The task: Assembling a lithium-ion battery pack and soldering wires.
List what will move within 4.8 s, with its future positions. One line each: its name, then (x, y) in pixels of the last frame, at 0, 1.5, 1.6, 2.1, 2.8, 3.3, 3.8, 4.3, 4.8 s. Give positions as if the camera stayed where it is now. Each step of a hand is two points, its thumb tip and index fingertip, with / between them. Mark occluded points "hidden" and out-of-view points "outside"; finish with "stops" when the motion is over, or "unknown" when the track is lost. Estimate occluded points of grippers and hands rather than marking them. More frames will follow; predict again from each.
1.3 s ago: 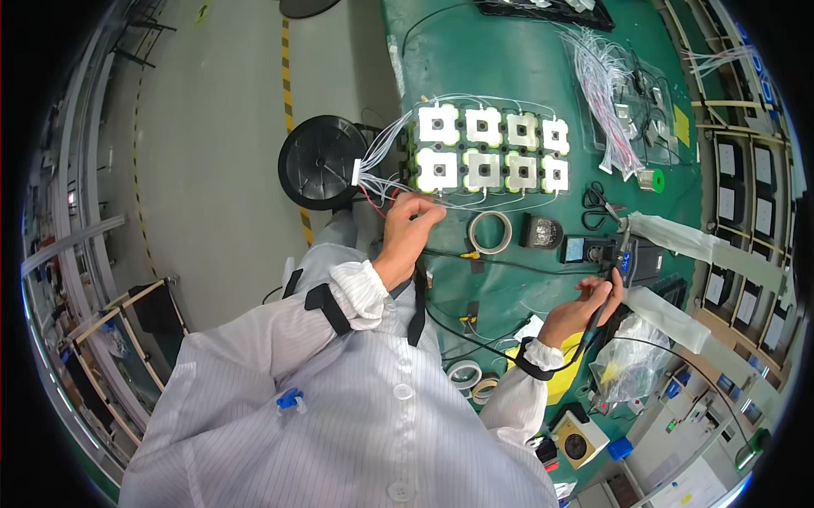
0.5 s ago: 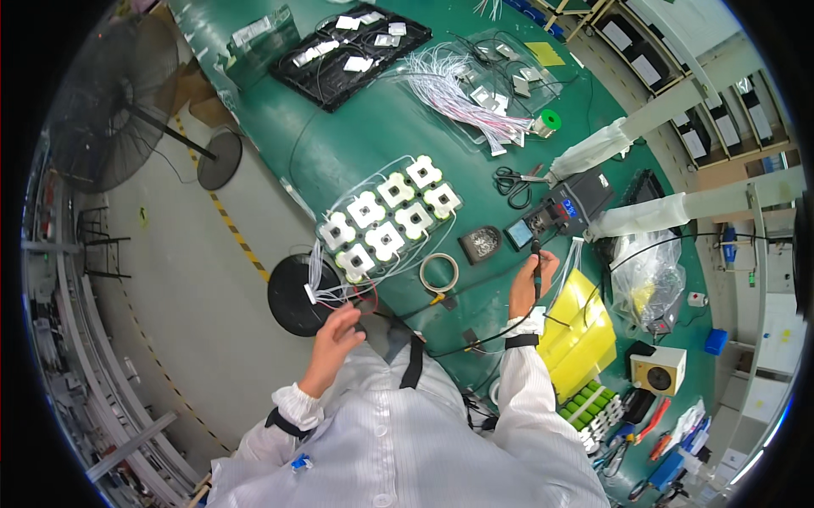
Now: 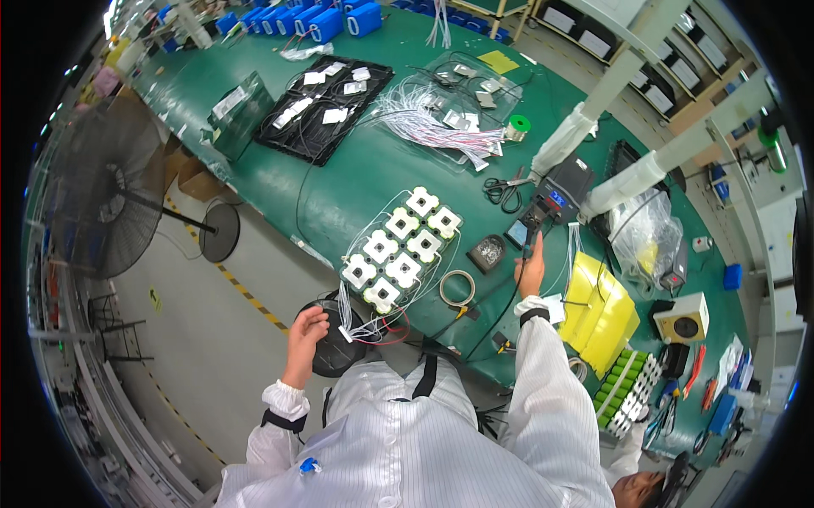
left hand: (322, 324)/(321, 310) (343, 278)/(342, 282) (337, 279)/(338, 283) (331, 284)/(340, 281) (347, 261)/(352, 250) (347, 259)/(349, 256) (349, 265)/(353, 262) (347, 263)/(350, 261) (365, 245)/(369, 237)
right hand: (526, 258)/(539, 233) (375, 310)/(375, 314) (380, 315)/(378, 318) (397, 337)/(411, 337) (412, 311)/(416, 305) (412, 309)/(413, 309) (412, 307)/(409, 306) (417, 308)/(415, 307) (431, 288)/(427, 287)

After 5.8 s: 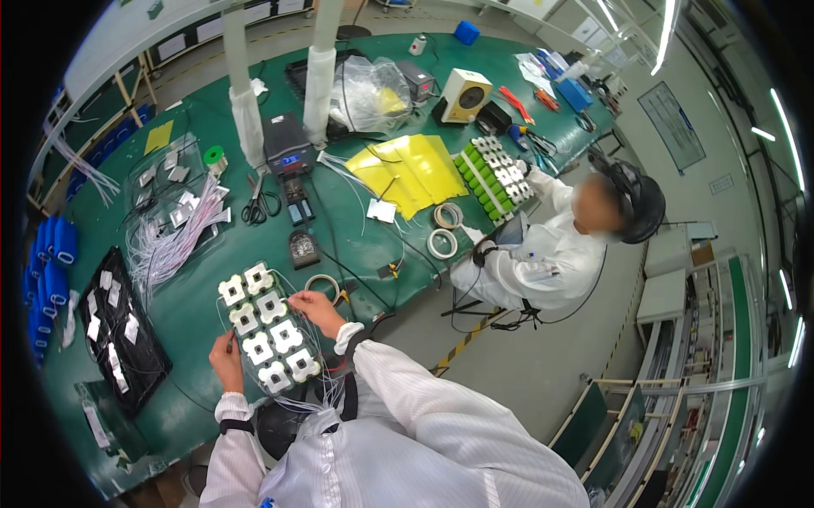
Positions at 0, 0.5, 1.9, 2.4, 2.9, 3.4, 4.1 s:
left hand: (232, 339)/(229, 333) (228, 344)/(227, 334) (240, 397)/(243, 392) (261, 404)/(265, 401) (255, 399)/(270, 393) (290, 413)/(273, 402) (292, 389)/(281, 379)
right hand: (290, 299)/(287, 302) (286, 301)/(284, 300) (340, 333)/(338, 326) (336, 363)/(329, 365) (348, 365)/(340, 361) (337, 371)/(331, 356) (328, 365)/(328, 352)

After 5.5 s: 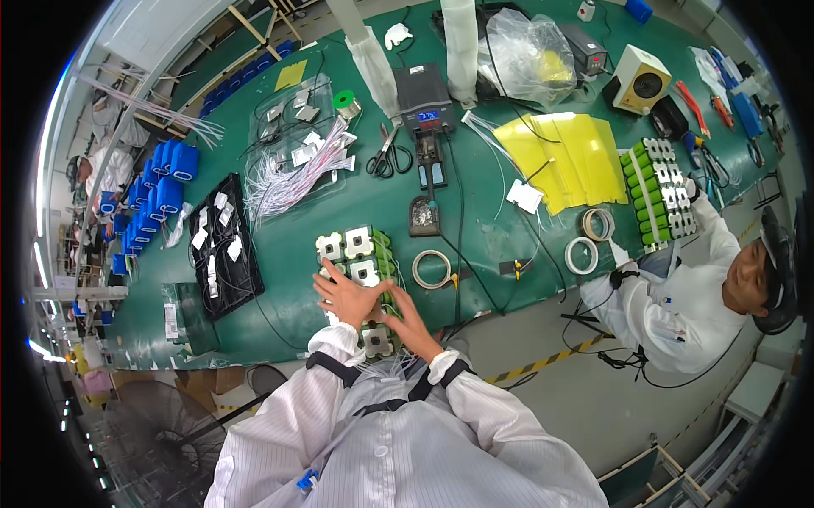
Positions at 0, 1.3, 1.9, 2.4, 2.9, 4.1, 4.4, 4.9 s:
green-cell battery pack with wires and yellow cover: (360, 288) (324, 302) (326, 301) (324, 301) (319, 300) (330, 300) stops
left hand: (387, 284)/(323, 261) (308, 305)/(296, 279) (314, 307)/(297, 280) (311, 302)/(300, 276) (308, 300)/(304, 275) (308, 301)/(304, 275) (310, 303)/(305, 278) (307, 301)/(317, 286)
right hand: (384, 316)/(394, 287) (370, 295)/(367, 296) (339, 222)/(346, 224) (354, 250)/(358, 239) (350, 323)/(364, 298) (368, 355)/(356, 350) (373, 356)/(360, 350) (385, 335)/(366, 329)

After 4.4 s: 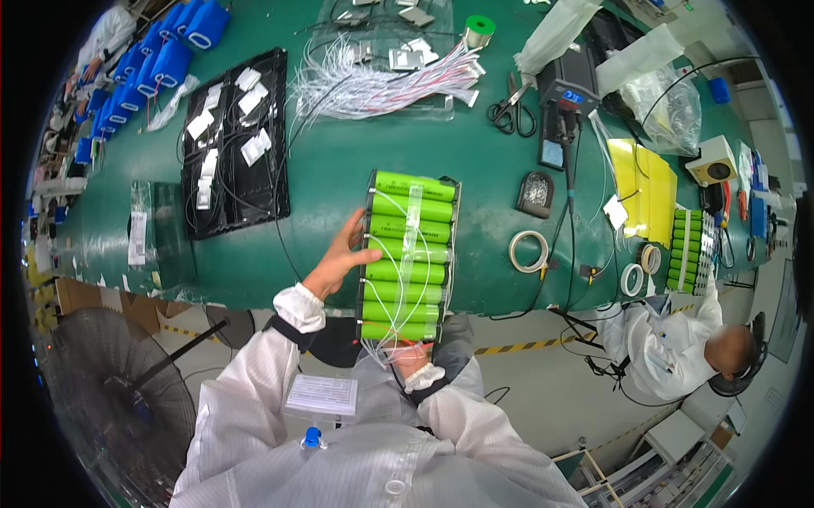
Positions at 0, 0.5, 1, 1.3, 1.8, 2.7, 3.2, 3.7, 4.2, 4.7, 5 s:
green-cell battery pack with wires and yellow cover: (408, 258) (412, 255) (411, 262) (411, 258) (405, 251) (389, 271) (389, 271) (389, 271) (424, 261) (435, 244) (435, 244)
left hand: (380, 253)/(362, 212) (379, 251)/(379, 228) (455, 175)/(431, 159) (432, 167)/(413, 166) (325, 203)/(340, 191) (381, 396)/(374, 383) (505, 485)/(525, 478) (333, 280)/(327, 260) (397, 228)/(397, 202) (369, 238)/(357, 215) (381, 314)/(367, 289)
right hand: (421, 325)/(407, 315) (456, 308)/(433, 297) (461, 309)/(437, 300) (470, 304)/(441, 285) (468, 286)/(468, 273) (505, 428)/(476, 400) (576, 465)/(555, 421) (461, 320)/(478, 286) (426, 322)/(456, 303) (452, 321)/(478, 301) (467, 302)/(479, 281)

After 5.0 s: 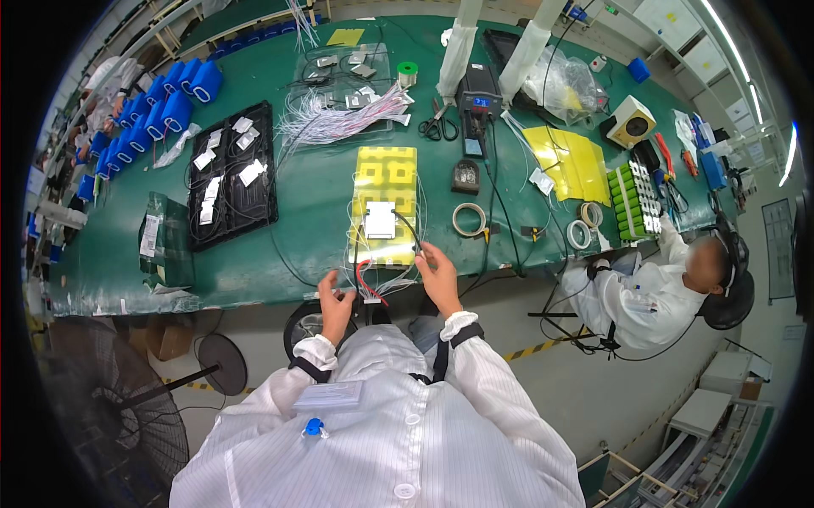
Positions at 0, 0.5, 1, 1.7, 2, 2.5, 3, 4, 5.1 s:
left hand: (353, 291)/(339, 273) (323, 286)/(327, 290) (335, 309)/(341, 317) (373, 312)/(376, 307) (377, 325)/(374, 313) (323, 313)/(321, 285) (317, 306)/(323, 285) (352, 259)/(359, 253) (340, 273)/(346, 264)
right hand: (419, 259)/(426, 242) (417, 274)/(417, 261) (368, 306)/(374, 280) (374, 312)/(370, 309) (378, 306)/(373, 304) (383, 329)/(380, 331) (392, 343)/(388, 342) (380, 350)/(375, 341) (349, 281)/(346, 275)

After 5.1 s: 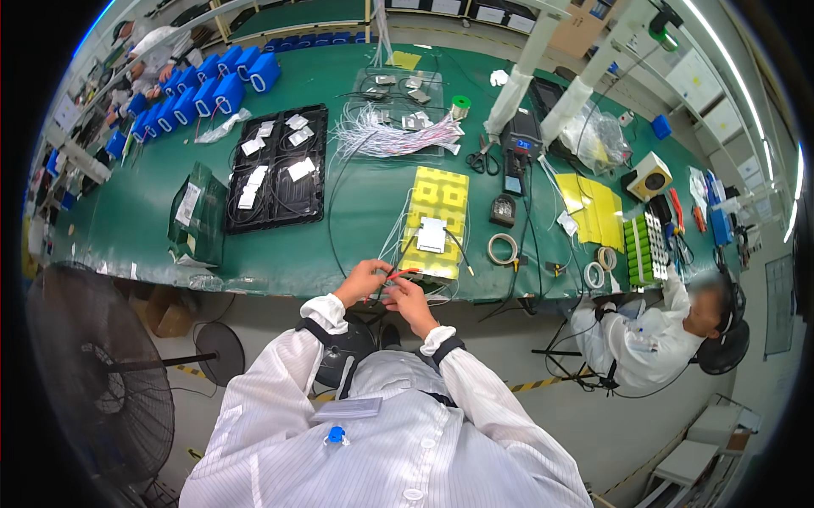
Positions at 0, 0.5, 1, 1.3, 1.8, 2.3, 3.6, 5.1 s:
left hand: (381, 279)/(386, 272) (367, 286)/(376, 274) (382, 291)/(375, 273) (400, 292)/(392, 275) (393, 293)/(381, 268) (422, 272)/(408, 259) (413, 496)/(416, 493) outside
right hand: (390, 288)/(385, 282) (409, 257)/(401, 262) (452, 296)/(437, 290) (474, 303)/(471, 298) (459, 302)/(461, 292) (456, 282)/(467, 287) (382, 399)/(385, 395) (185, 457)/(189, 455)

